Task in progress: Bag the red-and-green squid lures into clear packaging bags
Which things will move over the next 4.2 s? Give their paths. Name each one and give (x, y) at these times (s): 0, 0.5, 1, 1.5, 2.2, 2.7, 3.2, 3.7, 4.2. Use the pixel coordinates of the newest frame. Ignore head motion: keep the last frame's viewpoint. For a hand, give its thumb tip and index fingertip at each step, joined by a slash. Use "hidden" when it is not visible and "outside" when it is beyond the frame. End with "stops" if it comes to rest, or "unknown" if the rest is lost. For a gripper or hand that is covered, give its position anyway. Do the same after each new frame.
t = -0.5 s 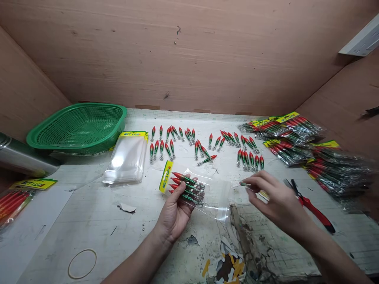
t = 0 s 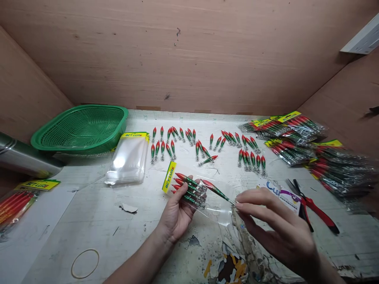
clear lure bag with yellow header: (189, 191) (190, 192) (192, 192) (194, 192) (193, 196) (194, 196) (200, 194) stops
red-and-green squid lure: (189, 181) (192, 183) (195, 185) (196, 186) (197, 193) (198, 193) (204, 192) stops
red-and-green squid lure: (216, 191) (207, 186) (203, 184) (204, 185) (203, 192) (204, 190) (209, 191) stops
left hand: (187, 185)/(189, 177) (191, 188)/(189, 178) (193, 189)/(191, 182) (197, 192)/(197, 186) (200, 191)/(196, 188) (204, 193)/(200, 190) (206, 204)/(187, 176) (199, 223)/(190, 199) (196, 225)/(187, 205)
right hand: (247, 212)/(236, 208) (233, 204)/(221, 199) (235, 209)/(221, 206) (235, 204)/(229, 206) (225, 214)/(216, 215) (229, 218)/(220, 215) (220, 217)/(214, 217) (221, 226)/(216, 228) (200, 239)/(202, 246)

